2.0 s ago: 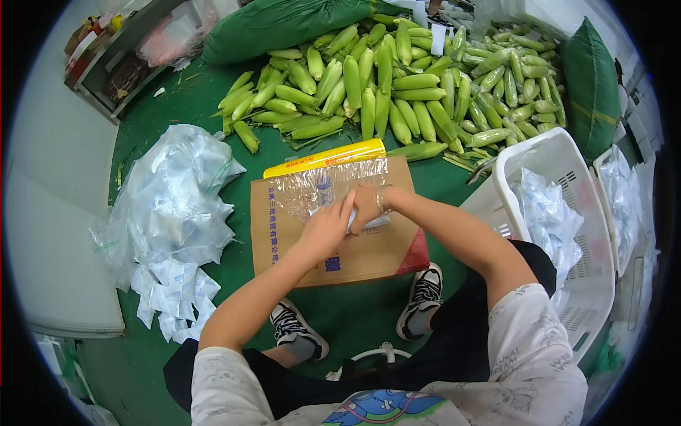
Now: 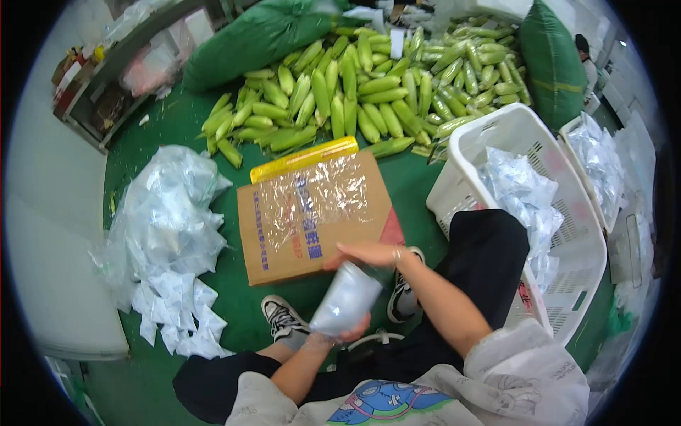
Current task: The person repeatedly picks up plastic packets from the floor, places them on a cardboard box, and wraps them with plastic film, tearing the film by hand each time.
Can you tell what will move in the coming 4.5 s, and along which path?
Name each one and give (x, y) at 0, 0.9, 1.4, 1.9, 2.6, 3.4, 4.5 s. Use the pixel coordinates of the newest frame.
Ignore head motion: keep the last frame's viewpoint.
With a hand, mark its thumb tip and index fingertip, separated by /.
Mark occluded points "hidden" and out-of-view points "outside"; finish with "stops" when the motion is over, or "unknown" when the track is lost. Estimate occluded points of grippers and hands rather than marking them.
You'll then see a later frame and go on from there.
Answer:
white plastic packet: (346, 300) (357, 293) (525, 185) hidden hidden hidden hidden
white plastic packet: hidden hidden hidden (213, 327) (322, 190) (333, 200) (322, 197)
left hand: (356, 305)/(369, 323) (365, 274)/(371, 285) (445, 220)/(436, 207) (208, 328)/(208, 347) (309, 214)/(307, 172) (316, 222)/(321, 181) (278, 235)/(281, 243)
right hand: (331, 253)/(328, 252) (360, 237)/(369, 251) (548, 140)/(536, 144) (396, 166)/(400, 166) (371, 212)/(363, 204) (332, 176)/(330, 171) (349, 219)/(327, 178)

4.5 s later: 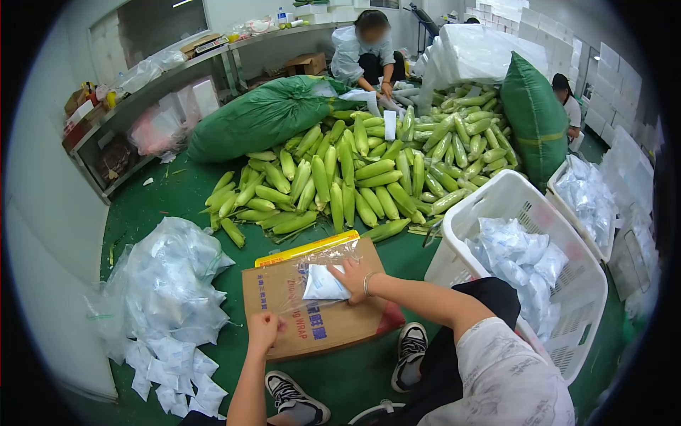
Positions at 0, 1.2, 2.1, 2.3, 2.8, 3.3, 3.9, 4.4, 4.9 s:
white plastic packet: (326, 282) (329, 294) (327, 345) (336, 306) (352, 406) (332, 351) (323, 376) (495, 260) hidden
left hand: (284, 317)/(287, 324) (314, 310)/(322, 288) (335, 335)/(322, 312) (338, 321)/(320, 301) (371, 387)/(363, 397) (300, 354)/(327, 345) (327, 348)/(351, 359) (458, 301)/(450, 285) outside
right hand: (352, 302)/(330, 265) (364, 299)/(359, 289) (357, 351)/(340, 325) (341, 310)/(331, 309) (321, 324)/(312, 301) (345, 312)/(347, 321) (311, 371)/(319, 352) (504, 207)/(501, 189) (445, 251)/(448, 252)

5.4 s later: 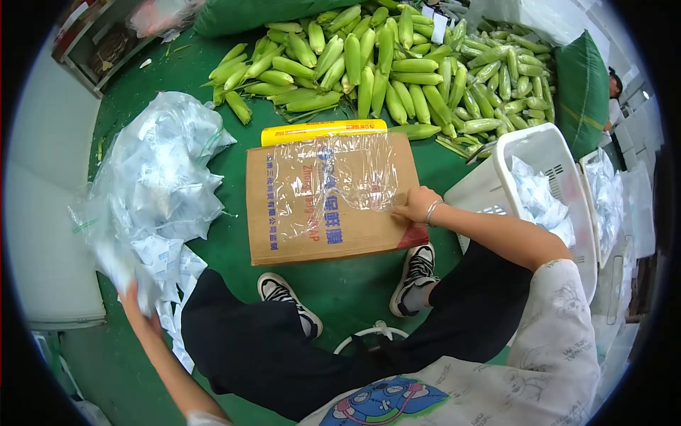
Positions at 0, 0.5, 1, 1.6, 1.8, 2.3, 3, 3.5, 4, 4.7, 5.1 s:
white plastic packet: (128, 272) (361, 161) (347, 180) (345, 194) (341, 185) (345, 216) (352, 214) (361, 256) (372, 310) (397, 290) (570, 172)
left hand: (132, 283)/(129, 268) (340, 193)/(353, 150) (312, 226)/(288, 200) (336, 178)/(337, 177) (357, 202)/(362, 175) (356, 214)/(359, 196) (356, 201)/(341, 188) (376, 326)/(378, 342) (320, 289)/(359, 278) (416, 275)/(407, 279) (385, 176)/(372, 166)
right hand: (395, 215)/(411, 205) (407, 204)/(410, 213) (374, 206)/(354, 171) (356, 212)/(336, 180) (361, 202)/(346, 172) (376, 219)/(364, 189) (336, 184)/(328, 186) (332, 237)/(325, 211) (373, 232)/(373, 233) (415, 277)/(418, 272) (592, 172)/(590, 170)

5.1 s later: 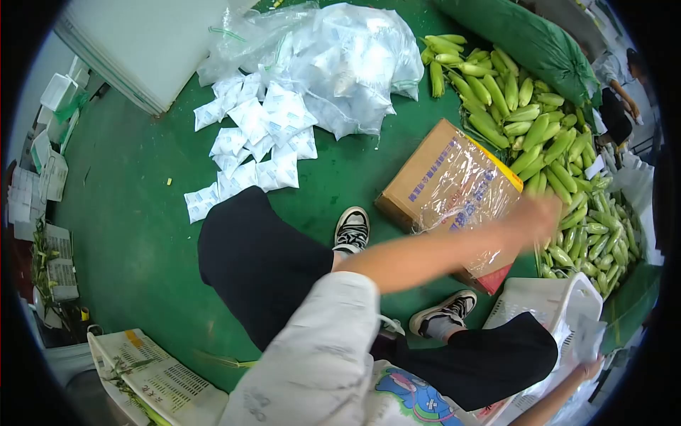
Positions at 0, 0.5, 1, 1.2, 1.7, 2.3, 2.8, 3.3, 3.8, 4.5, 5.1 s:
white plastic packet: (277, 173) (292, 166) (524, 203) (508, 222) (486, 217) (488, 220) (520, 222) (483, 263) (521, 238) (401, 322) (490, 277)
left hand: (549, 226)/(548, 213) (282, 188)/(278, 157) (498, 211)/(514, 177) (479, 233)/(501, 201) (460, 220)/(452, 180) (503, 213)/(500, 216) (490, 216)/(512, 206) (466, 261)/(478, 255) (506, 244)/(515, 220) (425, 328)/(405, 331) (462, 250)/(449, 231)
right hand: (600, 350)/(599, 349) (527, 265)/(527, 259) (480, 278)/(483, 270) (490, 285)/(493, 278) (491, 226)/(499, 212) (478, 245)/(491, 216) (503, 240)/(506, 223) (477, 286)/(501, 259) (485, 262)/(484, 248) (476, 222)/(486, 202) (499, 262)/(522, 249)

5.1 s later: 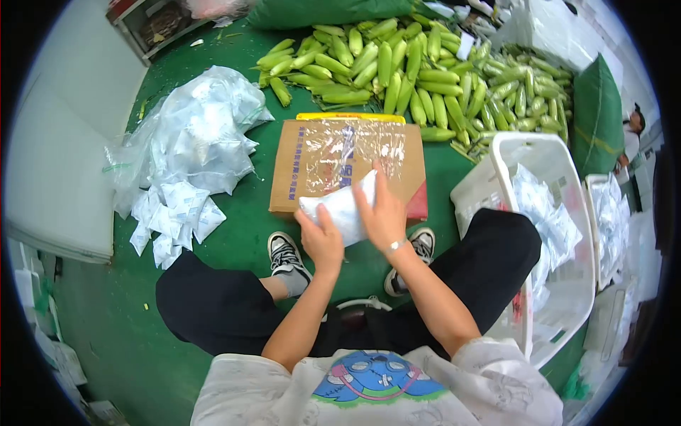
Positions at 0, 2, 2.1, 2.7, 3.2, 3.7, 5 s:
white plastic packet: hidden (176, 211) (217, 144) (372, 155) (356, 152) (359, 164) (369, 205)
left hand: (322, 207)/(308, 201) (185, 234)/(163, 215) (219, 174)/(200, 135) (363, 171)/(371, 136) (317, 185)/(304, 187) (361, 179)/(371, 150) (377, 175)/(377, 193)
right hand: (357, 193)/(378, 166) (401, 184)/(415, 179) (394, 175)/(410, 178) (381, 142)/(384, 143) (385, 167)/(360, 132) (374, 178)/(360, 162) (352, 165)/(345, 164)

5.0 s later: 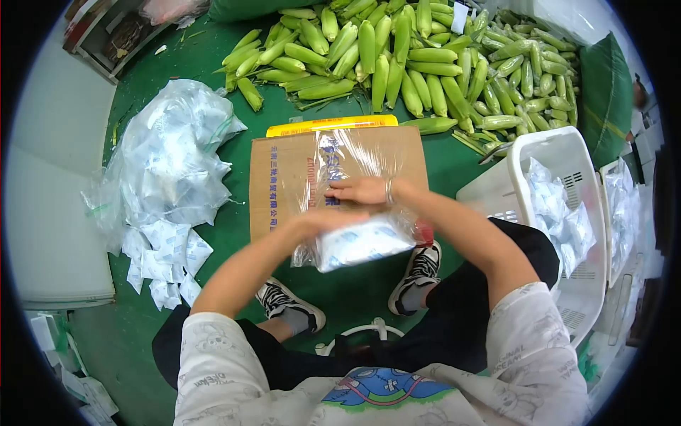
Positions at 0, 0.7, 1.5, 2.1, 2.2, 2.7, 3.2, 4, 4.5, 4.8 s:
white plastic packet: (364, 243) (344, 266) (514, 207) hidden hidden hidden hidden hidden hidden hidden
white plastic packet: hidden (176, 309) (176, 309) (183, 290) (191, 291) (331, 145) (357, 184) (394, 201) (365, 206) (350, 265)
left hand: (370, 215)/(373, 229) (299, 293)/(301, 273) (493, 271)/(481, 228) (206, 285)/(183, 297) (207, 293)/(184, 304) (325, 172)/(308, 124) (342, 217)/(342, 167) (370, 202)/(370, 181) (351, 221)/(356, 193) (361, 247)/(369, 224)
right hand: (338, 197)/(330, 190) (372, 211)/(350, 227) (553, 154)/(546, 143) (523, 184)/(523, 172) (441, 212)/(441, 199) (401, 211)/(398, 202) (342, 207)/(334, 171) (369, 210)/(349, 178) (369, 178)/(367, 176) (373, 249)/(361, 222)

